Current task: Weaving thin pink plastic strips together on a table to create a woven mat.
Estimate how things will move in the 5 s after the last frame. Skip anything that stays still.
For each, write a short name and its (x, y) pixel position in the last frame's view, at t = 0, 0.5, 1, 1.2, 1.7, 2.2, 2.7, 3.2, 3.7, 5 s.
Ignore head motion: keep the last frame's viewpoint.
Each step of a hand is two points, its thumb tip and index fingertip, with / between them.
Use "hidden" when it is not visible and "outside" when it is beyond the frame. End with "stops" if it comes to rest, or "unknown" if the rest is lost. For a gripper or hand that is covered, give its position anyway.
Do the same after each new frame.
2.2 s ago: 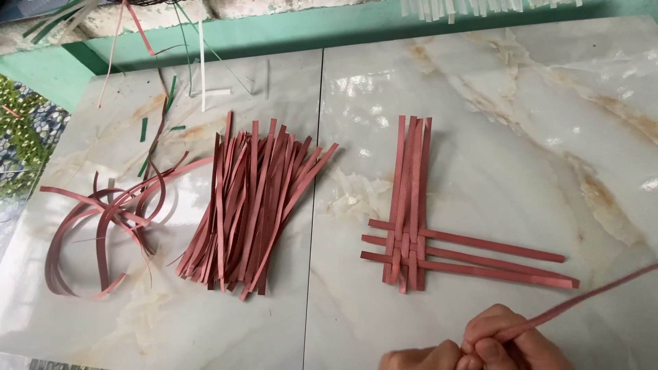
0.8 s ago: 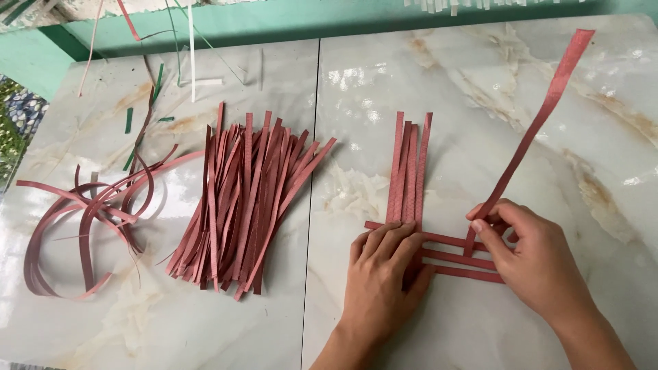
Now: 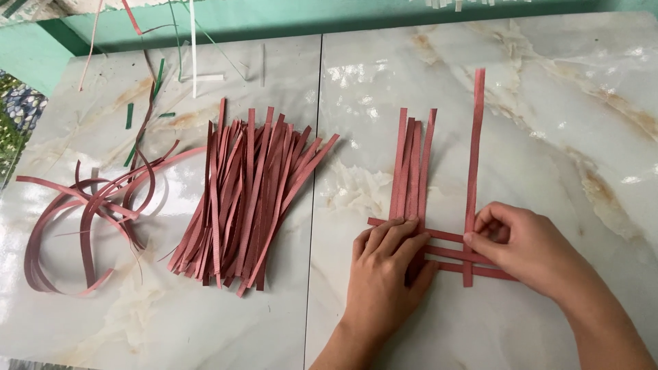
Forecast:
thin pink plastic strip: (474, 177) (453, 203) (431, 203) stops
thin pink plastic strip: hidden hidden hidden hidden hidden (413, 228) (583, 153) (488, 146) (467, 182) (489, 203)
left hand: (434, 260)/(428, 235) (410, 258)/(427, 234) (407, 268)/(424, 232) (408, 272)/(424, 237) (275, 250)/(263, 247) (384, 307)/(383, 307) (447, 266)/(439, 243) (444, 271)/(432, 269) (438, 271)/(433, 269) (434, 270)/(437, 264)
right hand: (466, 239)/(475, 245) (458, 285)/(454, 219) (431, 283)/(432, 223) (433, 281)/(433, 219) (524, 291)/(523, 268) (471, 345)/(448, 308) (521, 205)/(509, 204) (466, 197)/(461, 208) (468, 216)/(470, 210) (481, 241)/(497, 242)

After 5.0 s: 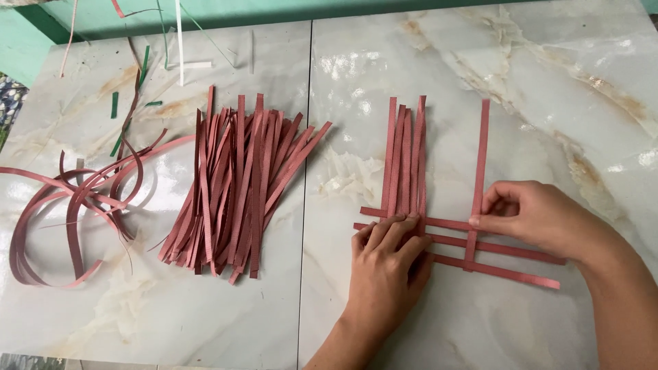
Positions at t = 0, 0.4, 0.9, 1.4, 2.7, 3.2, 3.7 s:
woven pink strip mat: (402, 235) (402, 235) (402, 235) (402, 235) (402, 235) (415, 241) (411, 273)
thin pink plastic strip: (479, 185) (463, 198) (430, 199) (428, 198) (435, 199) (436, 201) (432, 227)
left hand: (425, 251)/(428, 245) (426, 251)/(427, 246) (420, 253)/(429, 234) (425, 250)/(429, 232) (358, 246)/(366, 192) (378, 255)/(372, 197) (258, 202)/(253, 207)
right hand: (471, 222)/(487, 224) (453, 284)/(455, 209) (430, 281)/(427, 210) (430, 279)/(437, 204) (451, 267)/(454, 218) (454, 266)/(449, 219) (446, 282)/(441, 234)

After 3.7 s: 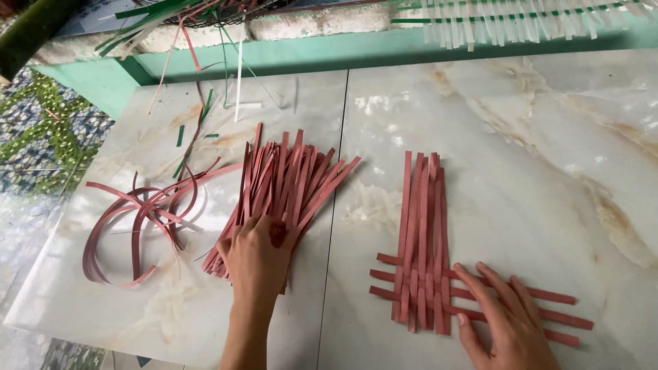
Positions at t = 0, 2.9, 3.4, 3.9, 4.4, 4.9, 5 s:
thin pink plastic strip: hidden outside (553, 293) (564, 291) (564, 280) (557, 274) (559, 275)
right hand: (463, 317)/(458, 269) (648, 336)/(619, 306) (534, 286)/(526, 295) (504, 268)/(525, 300) (478, 246)/(491, 268) (474, 243)/(476, 265) (474, 246)/(478, 268)

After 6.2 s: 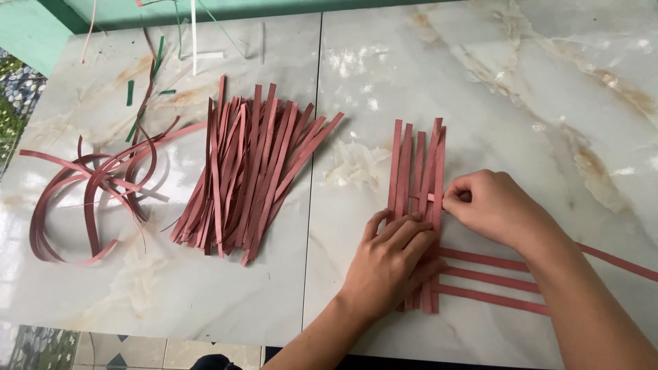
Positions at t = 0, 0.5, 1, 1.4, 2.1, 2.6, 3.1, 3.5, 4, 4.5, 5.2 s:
thin pink plastic strip: (540, 232) (540, 228) (528, 219) (533, 219) (504, 217) (518, 223) (485, 221) (483, 224) (485, 224) (483, 221) (481, 242)
left hand: (444, 256)/(432, 237) (446, 258)/(434, 239) (446, 258)/(433, 242) (446, 258)/(433, 242) (446, 259)/(433, 242) (444, 258)/(432, 241) (445, 258)/(433, 245) (446, 258)/(432, 244) (425, 270)/(380, 192) (390, 245)/(384, 184) (389, 244)/(396, 212)
right hand: (450, 198)/(462, 216) (457, 191)/(474, 210) (448, 189)/(447, 205) (445, 190)/(441, 203) (450, 175)/(456, 157) (447, 203)/(451, 183) (449, 214)/(453, 188) (465, 225)/(455, 219) (455, 244)/(459, 208) (437, 264)/(452, 215) (436, 264)/(451, 241)

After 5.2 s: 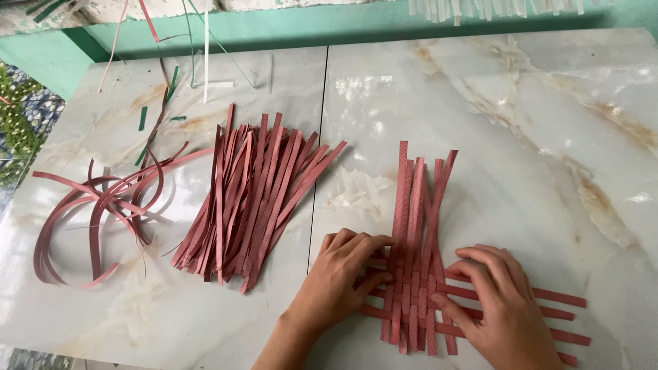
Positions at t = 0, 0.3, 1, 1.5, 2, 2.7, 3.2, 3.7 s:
woven pink strip mat: (416, 296) (415, 299) (408, 304) (404, 272) stops
thin pink plastic strip: (479, 281) (476, 281) (473, 286) (469, 252) stops
thin pink plastic strip: hidden hidden hidden hidden hidden (396, 251) (314, 360) (429, 322)
left hand: (388, 276)/(394, 244) (423, 344)/(413, 253) (423, 343)/(410, 257) (343, 260)/(335, 238) (238, 203)/(242, 205) (395, 303)/(394, 307) (288, 307)/(326, 296) (350, 282)/(379, 251)
right hand: (436, 298)/(451, 275) (446, 312)/(439, 272) (437, 326)/(433, 278) (415, 328)/(427, 266) (414, 313)/(429, 256) unknown

